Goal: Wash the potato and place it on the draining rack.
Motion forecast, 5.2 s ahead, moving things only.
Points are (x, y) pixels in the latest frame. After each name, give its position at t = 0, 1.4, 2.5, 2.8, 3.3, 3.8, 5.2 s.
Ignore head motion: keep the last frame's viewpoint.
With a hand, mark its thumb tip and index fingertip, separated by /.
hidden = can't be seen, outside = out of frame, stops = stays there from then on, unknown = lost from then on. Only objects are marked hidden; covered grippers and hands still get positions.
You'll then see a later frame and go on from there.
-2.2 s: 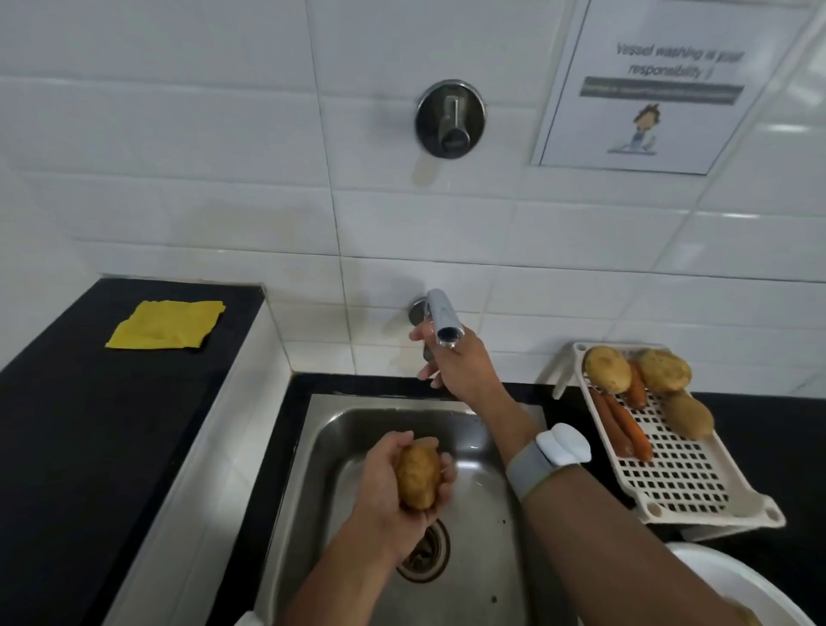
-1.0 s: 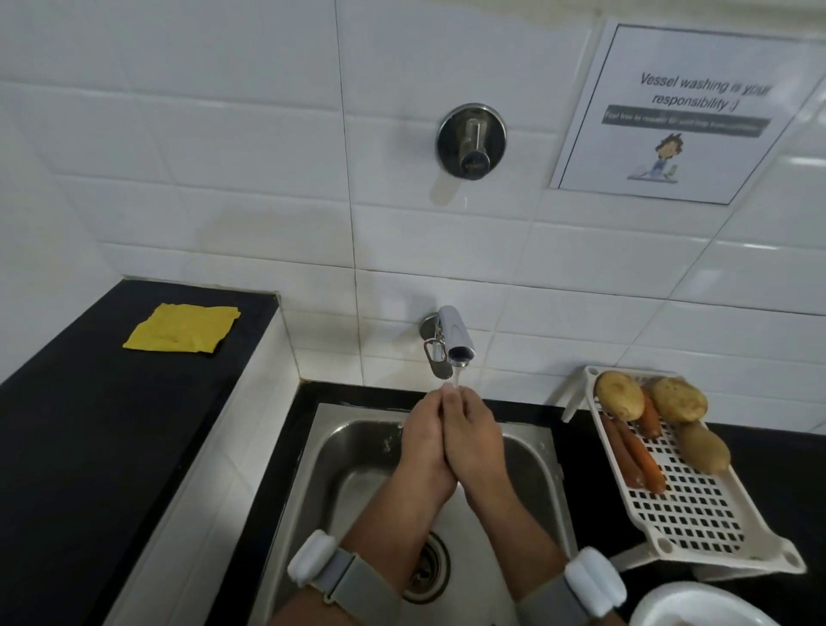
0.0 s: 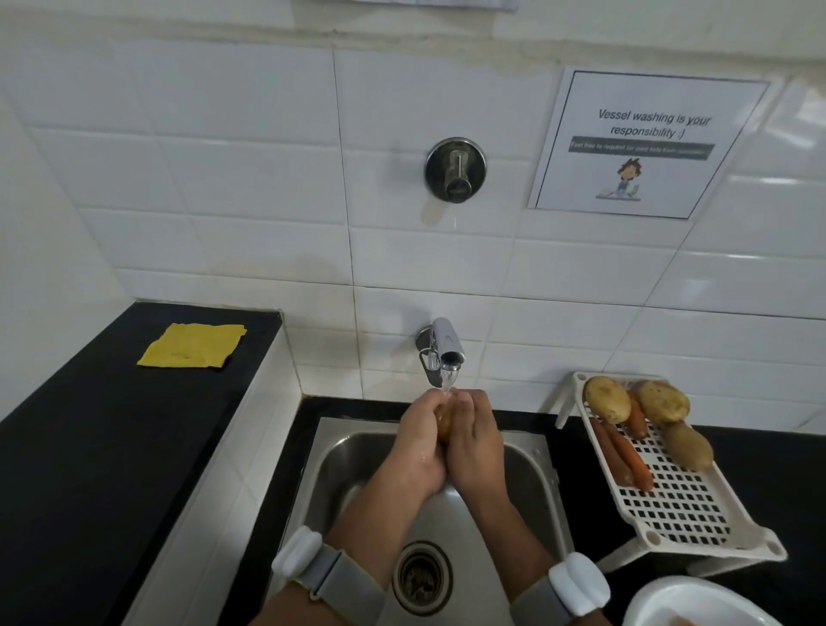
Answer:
brown potato: (444, 422) (438, 420) (435, 406) (437, 412) (441, 421) hidden (438, 415)
left hand: (452, 402)/(470, 410) (437, 397)/(461, 419) (411, 390)/(443, 401) (444, 390)/(474, 406) (445, 389)/(475, 402) (444, 389)/(472, 403) (444, 375)/(467, 392)
right hand: (466, 394)/(448, 401) (431, 422)/(433, 396) (419, 393)/(426, 389) (454, 378)/(429, 401) (461, 378)/(436, 405) (457, 383)/(450, 393) (450, 379)/(424, 396)

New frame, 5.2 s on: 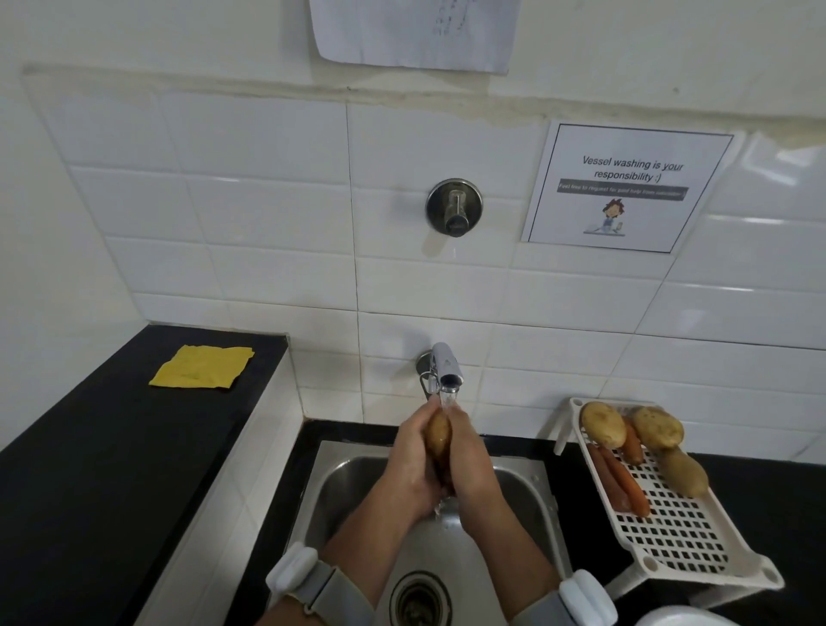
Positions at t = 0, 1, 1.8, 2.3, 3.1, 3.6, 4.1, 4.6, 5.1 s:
brown potato: (438, 436) (431, 430) (440, 433) (443, 433) (407, 452) (432, 464) (474, 480) (632, 477) (648, 471)
left hand: (443, 397)/(465, 414) (431, 404)/(455, 416) (442, 408)/(463, 426) (449, 405)/(460, 419) (387, 406)/(400, 420) (400, 361)/(431, 372) (457, 449)/(472, 464) (584, 480)/(595, 454) (646, 483)/(647, 445)
right hand: (449, 401)/(424, 417) (442, 404)/(427, 412) (426, 447)/(440, 406) (435, 454)/(445, 402) (399, 421)/(402, 421) (423, 435)/(429, 436) (463, 502)/(472, 458) (617, 485)/(646, 460) (647, 480)/(676, 461)

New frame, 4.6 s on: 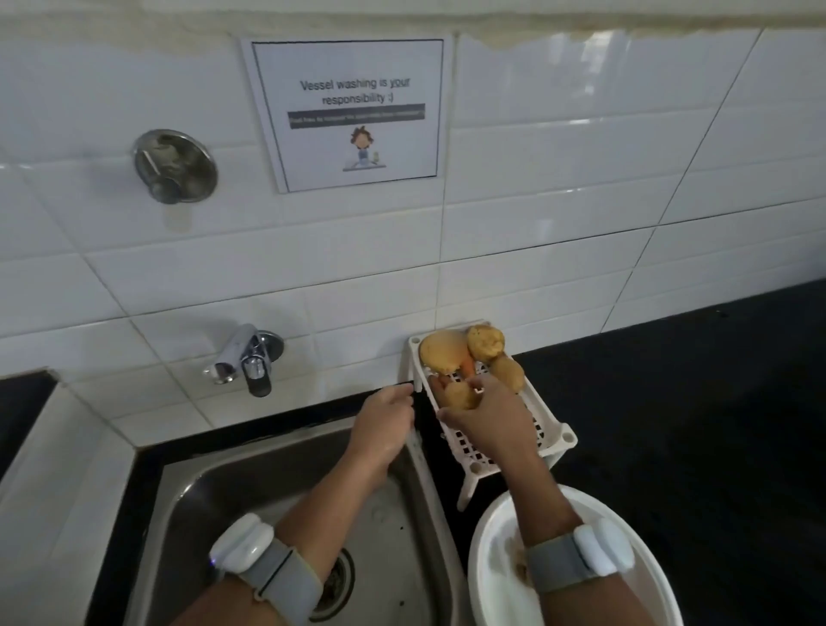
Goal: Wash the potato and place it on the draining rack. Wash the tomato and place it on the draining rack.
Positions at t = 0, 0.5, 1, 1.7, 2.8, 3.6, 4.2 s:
brown potato: (458, 396) (477, 384) (482, 390) stops
yellow-orange tomato: (579, 574) (579, 574) (579, 574) (568, 571) (345, 498) (263, 450) (262, 436)
left hand: (406, 417)/(418, 388) (468, 398)/(469, 362) (503, 413)/(525, 385) (549, 565)/(550, 524) (346, 465)/(370, 487) (264, 426)/(286, 434) (258, 413)/(279, 420)
right hand: (436, 411)/(464, 378) (471, 395)/(494, 368) (536, 409)/(532, 397) (572, 601)/(551, 529) (352, 434)/(349, 416) (250, 381)/(251, 382) (240, 384)/(237, 385)

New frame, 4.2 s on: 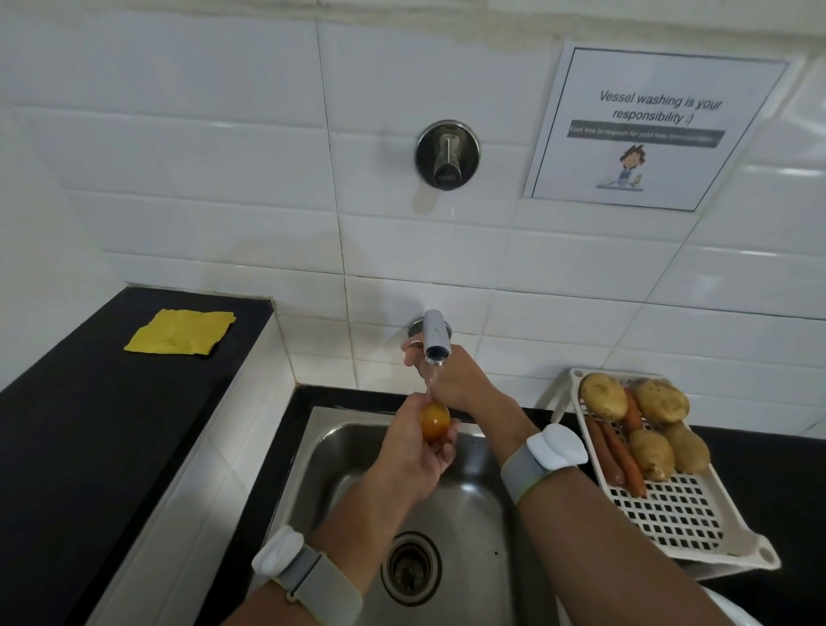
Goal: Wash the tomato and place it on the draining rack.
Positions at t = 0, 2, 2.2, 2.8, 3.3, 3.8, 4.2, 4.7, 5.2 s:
yellow-orange tomato: (434, 421) (414, 385) (414, 392) (419, 397) (423, 401) (422, 378) (428, 381) (429, 389) (425, 402)
left hand: (436, 398)/(448, 410) (403, 384)/(430, 389) (426, 375)/(454, 386) (414, 361)/(417, 360) (428, 371)/(429, 419) (404, 370)/(422, 387) (412, 376)/(408, 377) (379, 357)/(407, 386) (399, 328)/(421, 341)
right hand: (418, 363)/(412, 363) (409, 376)/(402, 368) (427, 371)/(419, 379) (449, 362)/(433, 386) (436, 377)/(434, 375) (422, 371)/(412, 388) (422, 369)/(414, 385) (401, 388)/(411, 388) (407, 392)/(416, 421)

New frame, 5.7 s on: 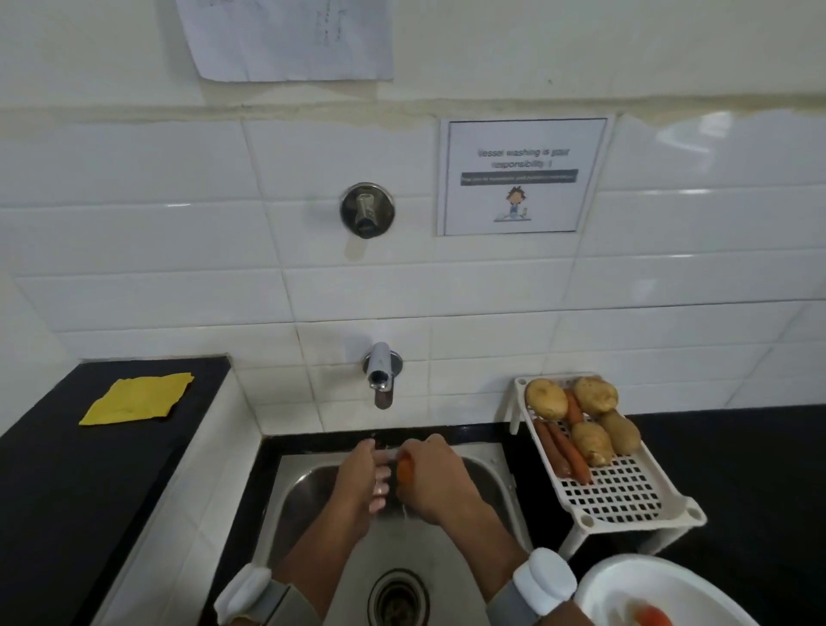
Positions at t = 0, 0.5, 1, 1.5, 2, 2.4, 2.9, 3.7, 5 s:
yellow-orange tomato: (405, 471) (521, 469) (628, 458) (633, 465) stops
red tomato: (650, 617) (650, 617) (650, 617) (650, 617) (659, 610) (642, 576) (469, 489) (374, 453) (383, 430)
chrome tap handle: (383, 396) (383, 396) (383, 396) (383, 396) (383, 396) (383, 396) (383, 396) (369, 396) (366, 389)
left hand: (374, 445)/(398, 463) (501, 456)/(509, 455) (610, 465)/(608, 440) (654, 484)/(673, 472) (625, 601)/(632, 557) (643, 604)/(625, 532) (488, 504)/(480, 473) (369, 434)/(393, 450) (382, 407)/(393, 417)
right hand: (400, 481)/(397, 453) (515, 479)/(520, 453) (642, 456)/(633, 445) (678, 509)/(675, 497) (649, 606)/(652, 609) (651, 550)/(648, 562) (498, 453)/(499, 471) (370, 381)/(358, 389) (376, 382)/(383, 385)

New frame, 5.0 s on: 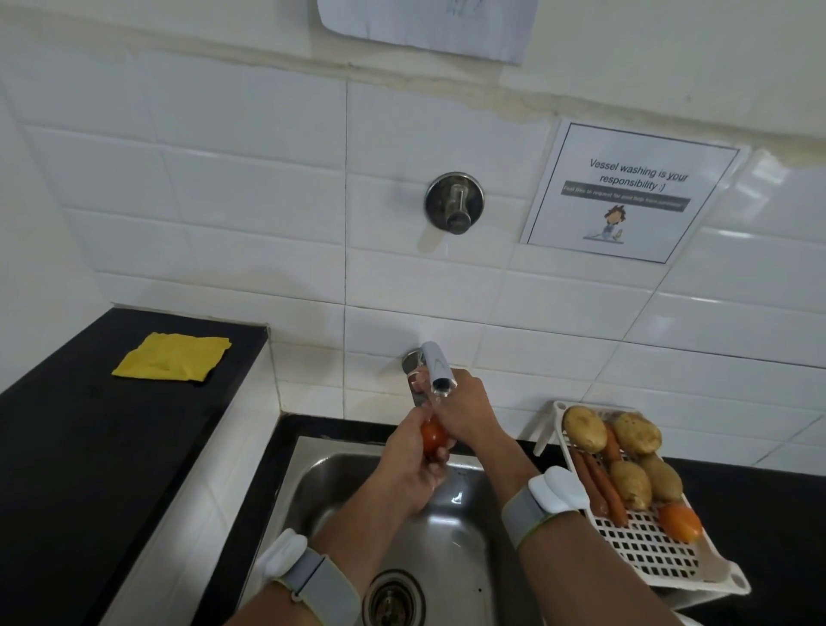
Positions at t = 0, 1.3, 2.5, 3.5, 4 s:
red tomato: (434, 438) (415, 426) (419, 425) (428, 417) (436, 417)
left hand: (436, 413)/(445, 426) (390, 432)/(407, 439) (413, 401)/(447, 417) (408, 397)/(434, 406) (422, 401)/(442, 401)
right hand: (429, 384)/(434, 389) (423, 388)/(404, 422) (420, 417)/(426, 405) (421, 433)/(433, 399) (434, 410)/(427, 400)

